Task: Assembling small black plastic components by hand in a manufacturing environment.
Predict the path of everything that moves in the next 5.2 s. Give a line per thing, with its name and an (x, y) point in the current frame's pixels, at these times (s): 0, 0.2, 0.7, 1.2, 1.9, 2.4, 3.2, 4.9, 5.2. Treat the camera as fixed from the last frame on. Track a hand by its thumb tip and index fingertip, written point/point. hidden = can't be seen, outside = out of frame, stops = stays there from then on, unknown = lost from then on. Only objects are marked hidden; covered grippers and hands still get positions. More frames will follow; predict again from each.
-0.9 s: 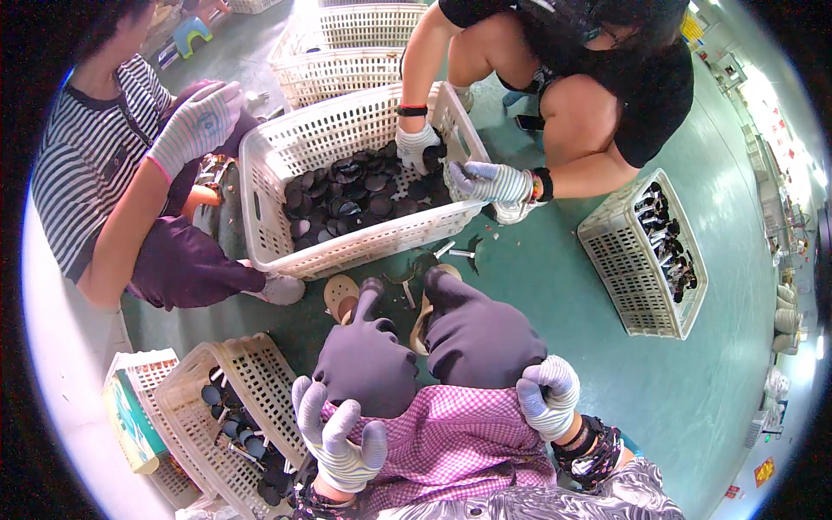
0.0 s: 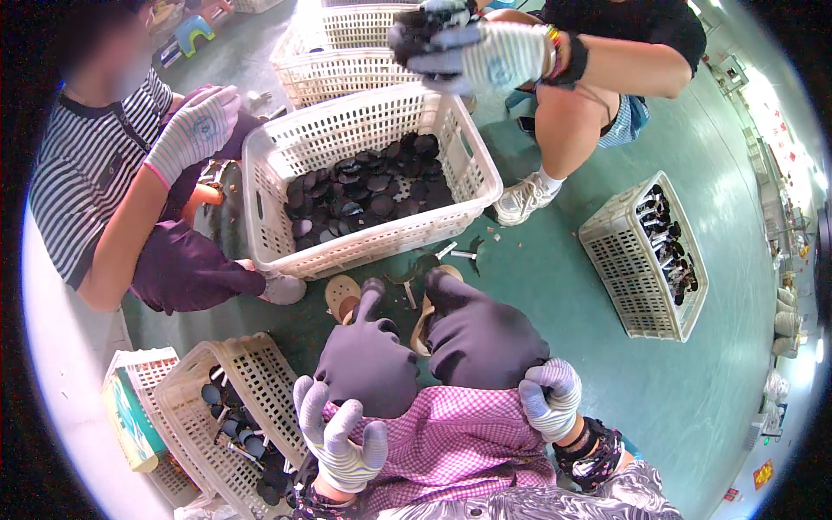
left hand: (372, 422)/(358, 405) (371, 421)/(357, 404) (365, 425)/(356, 407) (376, 418)/(359, 403) (367, 414)/(350, 405) (346, 411)/(323, 398) (324, 407)/(308, 391) unknown
right hand: (519, 389)/(530, 381) (553, 388)/(556, 376) (547, 452)/(541, 442) (552, 450)/(536, 452) (553, 452)/(543, 444) (545, 476)/(539, 460) (533, 480)/(536, 447) (537, 436)/(545, 419) (531, 467)/(538, 451)

